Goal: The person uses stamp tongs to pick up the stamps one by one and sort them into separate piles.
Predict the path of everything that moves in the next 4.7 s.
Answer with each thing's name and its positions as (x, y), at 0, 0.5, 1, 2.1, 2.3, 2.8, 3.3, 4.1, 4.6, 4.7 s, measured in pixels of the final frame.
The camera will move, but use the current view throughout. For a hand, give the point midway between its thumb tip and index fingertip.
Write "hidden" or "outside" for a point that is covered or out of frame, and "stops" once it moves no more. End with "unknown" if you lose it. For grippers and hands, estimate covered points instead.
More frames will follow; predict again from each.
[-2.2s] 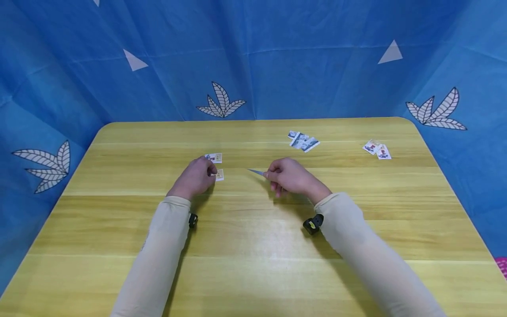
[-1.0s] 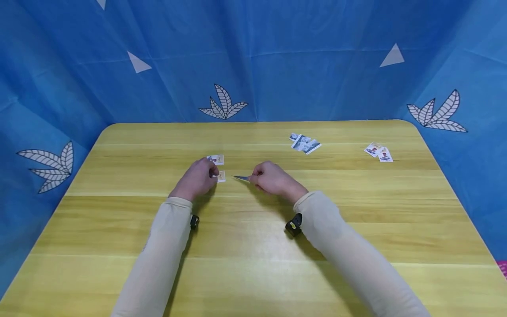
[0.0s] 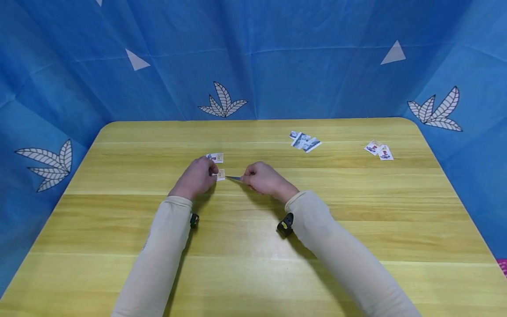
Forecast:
metal stamp tongs: (237, 178) (236, 178) (235, 179) (251, 173) (256, 173) (277, 168) (289, 170) (298, 169) (303, 166) (305, 166)
orange and white illustrated stamp: (219, 175) (219, 175) (219, 175) (230, 170) (235, 168) (256, 162) (267, 164) (276, 163) (281, 160) (283, 159)
left hand: (219, 174) (219, 175) (219, 175) (211, 171) (208, 169) (201, 166) stops
right hand: (245, 182) (243, 182) (243, 182) (258, 178) (264, 176) (285, 173) (297, 175) (306, 174) (311, 171) (312, 170)

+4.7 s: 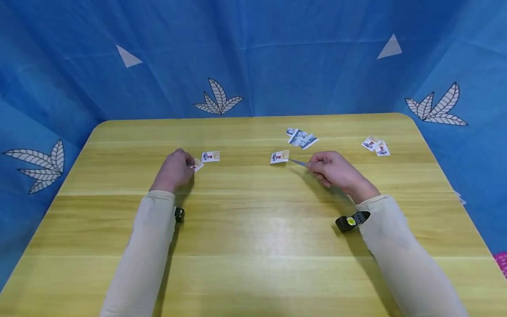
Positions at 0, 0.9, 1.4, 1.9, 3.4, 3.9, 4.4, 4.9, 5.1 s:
metal stamp tongs: (302, 164) (319, 160) (324, 160) (335, 162) (364, 162) (375, 160) (384, 160) (388, 162) (390, 162)
orange and white illustrated stamp: (280, 157) (296, 153) (301, 152) (311, 152) (341, 151) (354, 149) (364, 147) (368, 149) (370, 149)
right hand: (309, 168) (325, 166) (330, 165) (340, 166) (370, 168) (381, 167) (388, 167) (392, 169) (395, 169)

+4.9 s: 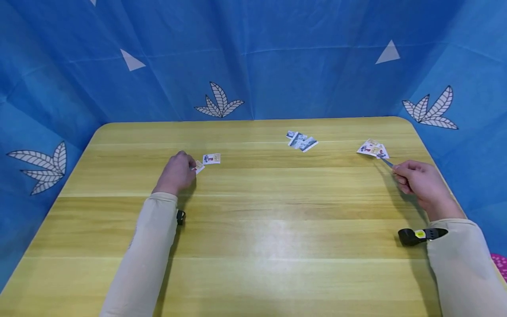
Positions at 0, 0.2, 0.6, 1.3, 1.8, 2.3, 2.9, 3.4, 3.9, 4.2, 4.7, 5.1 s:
metal stamp tongs: (388, 163) (391, 163) (393, 165) (398, 169) (376, 166) (349, 166) (313, 165) (292, 165) (279, 166) (269, 168) (253, 168) (243, 170)
right hand: (393, 170) (396, 170) (397, 173) (401, 176) (381, 172) (355, 172) (319, 171) (299, 171) (287, 172) (278, 173) (261, 172) (250, 173)

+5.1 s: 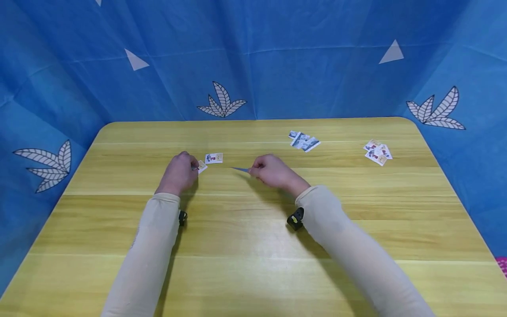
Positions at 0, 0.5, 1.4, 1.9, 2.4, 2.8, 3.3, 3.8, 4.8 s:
metal stamp tongs: (245, 170) (233, 169) (220, 170) (216, 169) (214, 168) (214, 170) (214, 169) (231, 163) (272, 159)
orange and white illustrated stamp: (201, 166) (201, 166) (201, 166) (201, 166) (201, 166) (200, 168) (200, 168) (212, 163) (251, 157)
left hand: (199, 169) (200, 169) (199, 169) (200, 168) (199, 168) (200, 169) (201, 168) (208, 160) (218, 158)
right hand: (252, 173) (242, 173) (228, 174) (224, 172) (222, 172) (222, 172) (221, 172) (239, 167) (280, 162)

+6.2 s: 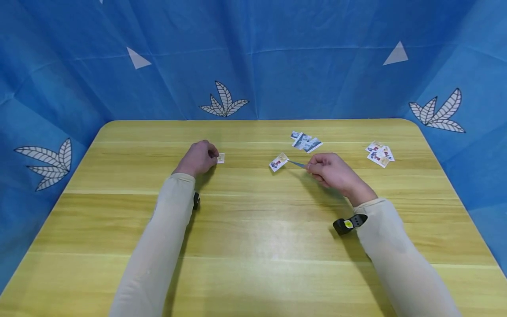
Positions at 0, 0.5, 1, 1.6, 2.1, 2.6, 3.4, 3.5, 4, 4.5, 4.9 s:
metal stamp tongs: (300, 165) (311, 164) (326, 164) (344, 163) (351, 165) (356, 164) (365, 164) (368, 162) (383, 156) (399, 151) (399, 151)
orange and white illustrated stamp: (279, 162) (289, 160) (304, 160) (321, 157) (328, 157) (333, 157) (343, 155) (346, 153) (363, 145) (382, 138) (382, 137)
right hand: (307, 169) (318, 168) (332, 169) (350, 168) (358, 169) (362, 170) (373, 171) (375, 171) (388, 163) (398, 156) (398, 155)

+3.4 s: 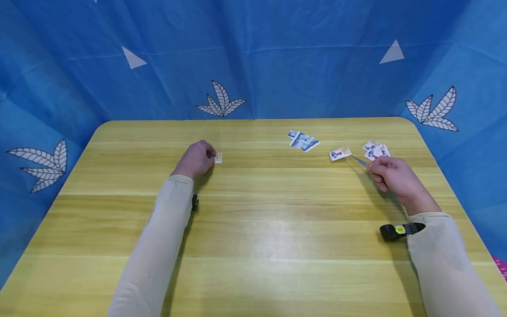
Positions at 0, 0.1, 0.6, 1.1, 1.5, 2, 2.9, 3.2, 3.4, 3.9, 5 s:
metal stamp tongs: (362, 162) (365, 161) (380, 155) (396, 149) (396, 149) (395, 149) (394, 155) (395, 156) (390, 156) (361, 157) (301, 159)
orange and white illustrated stamp: (340, 154) (343, 152) (360, 144) (379, 136) (379, 136) (380, 137) (378, 142) stops
right hand: (370, 169) (372, 169) (384, 161) (395, 154) (394, 153) (394, 154) (395, 160) (395, 161) (390, 161) (367, 162) (307, 163)

